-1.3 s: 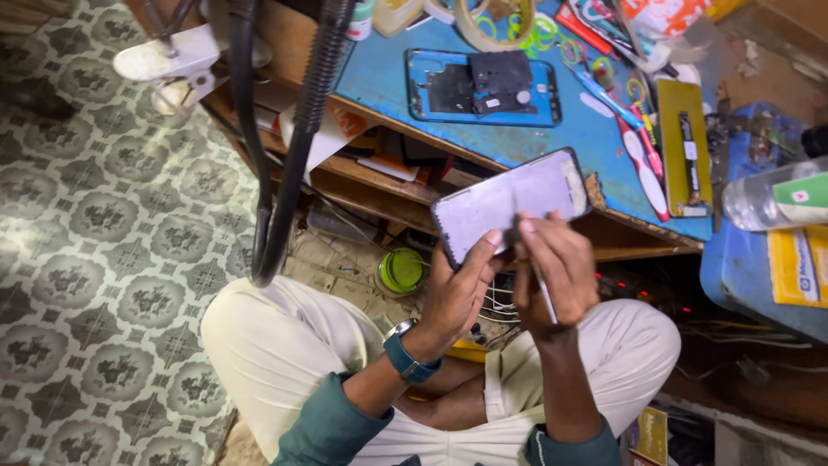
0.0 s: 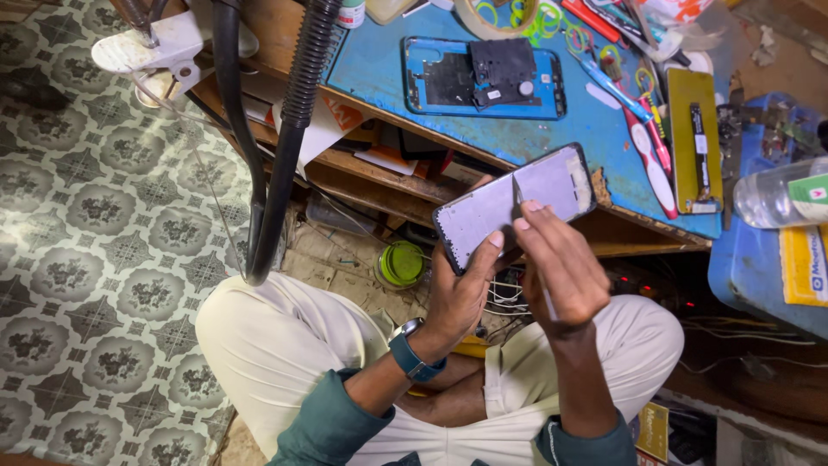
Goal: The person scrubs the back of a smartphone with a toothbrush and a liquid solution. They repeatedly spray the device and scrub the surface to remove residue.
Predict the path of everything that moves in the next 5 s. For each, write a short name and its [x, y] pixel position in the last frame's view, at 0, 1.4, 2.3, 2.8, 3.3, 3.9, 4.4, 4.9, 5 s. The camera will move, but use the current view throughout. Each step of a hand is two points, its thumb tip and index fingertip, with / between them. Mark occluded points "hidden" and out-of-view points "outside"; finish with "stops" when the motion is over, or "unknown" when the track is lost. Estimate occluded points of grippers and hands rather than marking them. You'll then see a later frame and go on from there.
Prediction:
thin metal scraping blade: [533, 249] [624, 271] [577, 238] [525, 276] [627, 193] [498, 273] [639, 223] [619, 205] [649, 197]
left hand: [496, 236]/[485, 184] [485, 233]/[478, 184] [488, 237]/[478, 188] [480, 237]/[485, 203] [486, 232]/[482, 192] [483, 251]/[490, 219] [490, 234]/[481, 185] stops
right hand: [531, 229]/[521, 217] [603, 231]/[603, 216] [562, 203]/[566, 178] [511, 231]/[507, 207] [598, 184]/[592, 167] [491, 251]/[493, 221] [599, 190]/[601, 167] [587, 189]/[581, 174] [624, 179]/[614, 167]

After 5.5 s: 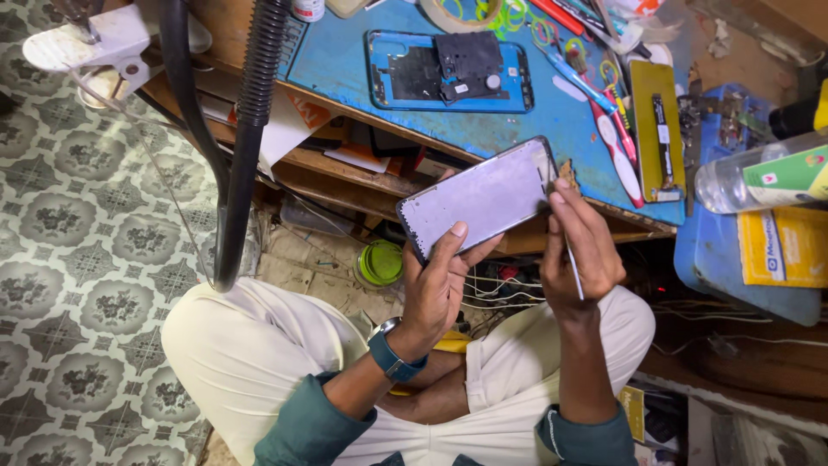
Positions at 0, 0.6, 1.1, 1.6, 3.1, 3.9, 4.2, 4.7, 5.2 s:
smartphone frame with silver plate: [477, 199] [478, 204] [487, 207] [481, 209] [485, 211] [490, 212] [487, 208] stops
thin metal scraping blade: [563, 239] [578, 130] [589, 150] stops
pink and white toothbrush: [609, 137] [609, 137] [652, 118] [509, 252] [548, 205] [516, 257] [544, 206] [565, 228] [509, 231]
left hand: [458, 226]/[448, 177] [456, 229]/[446, 177] [448, 232]/[454, 179] [386, 231]/[447, 170] [451, 234]/[453, 188] stops
right hand: [558, 208]/[556, 192] [606, 148]/[617, 137] [666, 150]/[670, 125] [565, 274]/[534, 232] [573, 254]/[570, 199] [530, 292]/[526, 239] [544, 266]/[532, 216] [561, 291]/[556, 244] [558, 254]/[536, 210]

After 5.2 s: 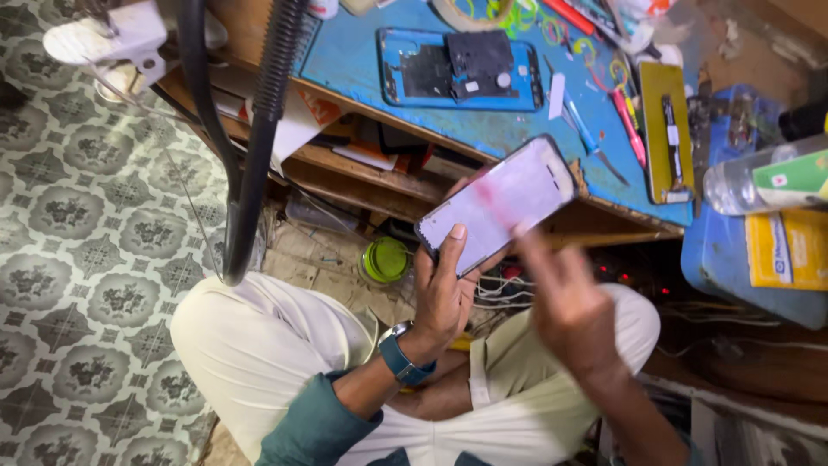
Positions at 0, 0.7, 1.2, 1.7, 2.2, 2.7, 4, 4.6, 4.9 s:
smartphone frame with silver plate: [495, 205] [492, 205] [495, 204] [541, 233] [505, 220] [485, 207] [478, 196] stops
pink and white toothbrush: [517, 230] [570, 185] [586, 206] [662, 225] [648, 103] [611, 121] stops
clear spray bottle with green label: [774, 179] [774, 179] [774, 179] [774, 179] [774, 179] [826, 147] [557, 305] [560, 310] [578, 305]
left hand: [457, 227]/[461, 186] [459, 226]/[463, 183] [458, 226]/[461, 183] [490, 253]/[502, 206] [458, 229]/[534, 215] [496, 252]/[501, 232] [477, 245]/[480, 220] stops
right hand: [565, 255]/[544, 210] [583, 254]/[574, 196] [608, 270]/[598, 214] [606, 250]/[627, 228] [667, 135]/[695, 92] [805, 137]/outside [527, 290]/[584, 240] [529, 298]/[584, 252] [549, 291]/[613, 252]

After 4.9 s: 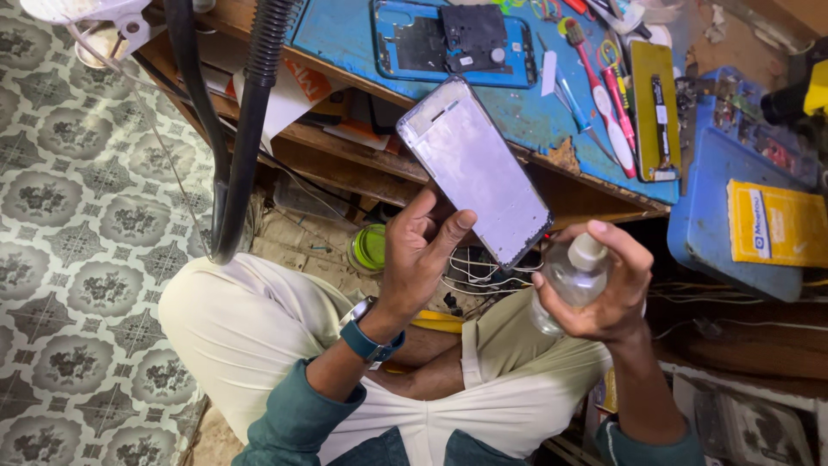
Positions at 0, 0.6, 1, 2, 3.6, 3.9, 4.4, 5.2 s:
smartphone frame with silver plate: [474, 171] [477, 194] [483, 203] [506, 233] [496, 209] [502, 209] [505, 182] [504, 187]
thin metal scraping blade: [590, 132] [590, 132] [590, 132] [590, 132] [590, 132] [590, 132] [567, 98] [626, 169]
clear spray bottle with green label: [572, 278] [550, 297] [551, 287] [583, 241] [807, 156] [797, 130] stops
left hand: [473, 216]/[474, 195] [442, 196]/[462, 206] [447, 204]/[468, 211] [476, 218]/[493, 233] [470, 208]/[487, 198] [485, 209]/[495, 192] [499, 188]/[441, 101] [506, 196]/[516, 164]
right hand: [540, 271]/[603, 229] [517, 298]/[561, 263] [520, 283]/[563, 256] [545, 239]/[606, 196] [775, 156]/outside [584, 138]/[603, 111] [576, 116]/[591, 124] [612, 182]/[612, 176]

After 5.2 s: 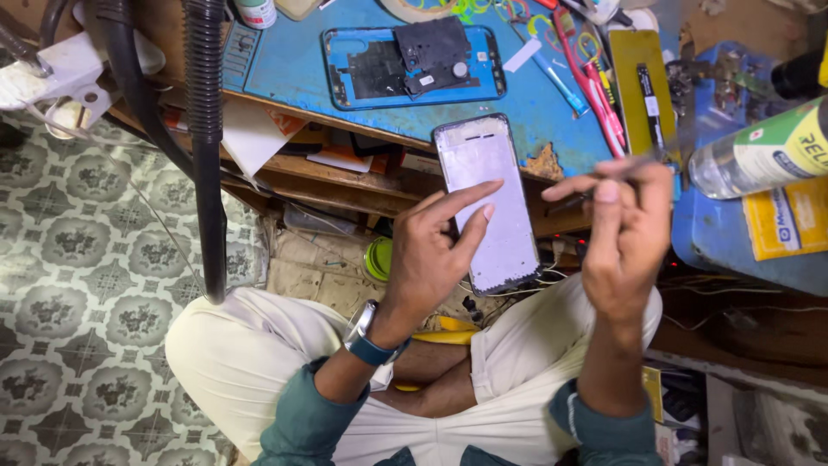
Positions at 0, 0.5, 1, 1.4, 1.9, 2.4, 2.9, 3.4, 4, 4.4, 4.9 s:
thin metal scraping blade: [615, 177] [546, 266] [540, 279] [537, 275] [524, 260] [502, 245] [498, 238] [524, 325] [534, 305] [531, 297] [514, 286]
left hand: [490, 212]/[497, 177] [499, 215]/[504, 188] [491, 216]/[494, 173] [493, 215]/[492, 173] [494, 210]/[488, 165] [491, 208]/[486, 165] [493, 218]/[490, 179] [489, 218]/[485, 173] stops
right hand: [608, 185]/[609, 178] [535, 238]/[538, 224] [536, 250]/[537, 234] [534, 250]/[536, 232] [524, 229]/[520, 208] [512, 215]/[508, 187] [511, 203]/[509, 176] [532, 283]/[529, 265] [532, 272]/[529, 246] [528, 272]/[522, 242] [518, 248]/[514, 219]

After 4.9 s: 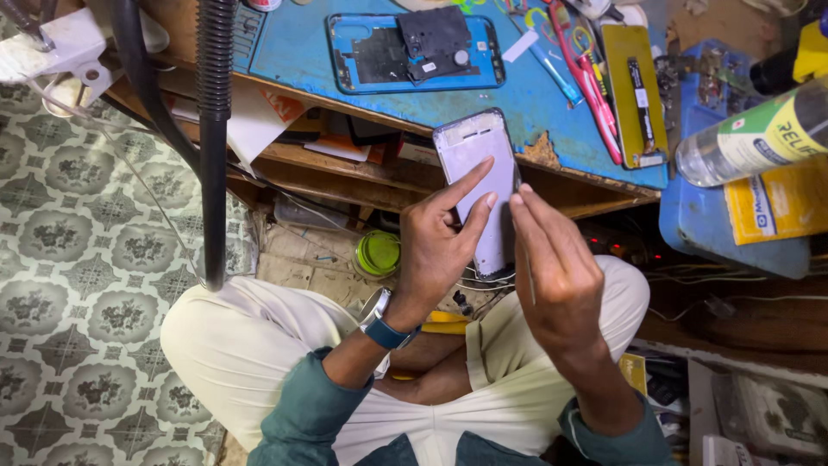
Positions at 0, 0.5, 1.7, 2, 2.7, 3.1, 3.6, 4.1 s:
smartphone frame with silver plate: [479, 192] [483, 194] [446, 177] [455, 193] [452, 193] [453, 189] [454, 192] [462, 190]
thin metal scraping blade: [525, 252] [544, 307] [542, 234] [538, 232] [540, 223] [533, 213] [543, 219] [502, 212]
left hand: [494, 197]/[487, 155] [489, 200]/[486, 159] [450, 194]/[440, 167] [462, 205]/[435, 170] [458, 203]/[445, 163] [457, 200]/[445, 158] [458, 206]/[448, 169] [463, 208]/[452, 169]
right hand: [522, 228]/[519, 199] [539, 286]/[534, 259] [532, 202]/[536, 181] [528, 203]/[531, 180] [543, 199]/[531, 174] [543, 202]/[530, 174] [534, 185]/[531, 162] [499, 193]/[502, 163]

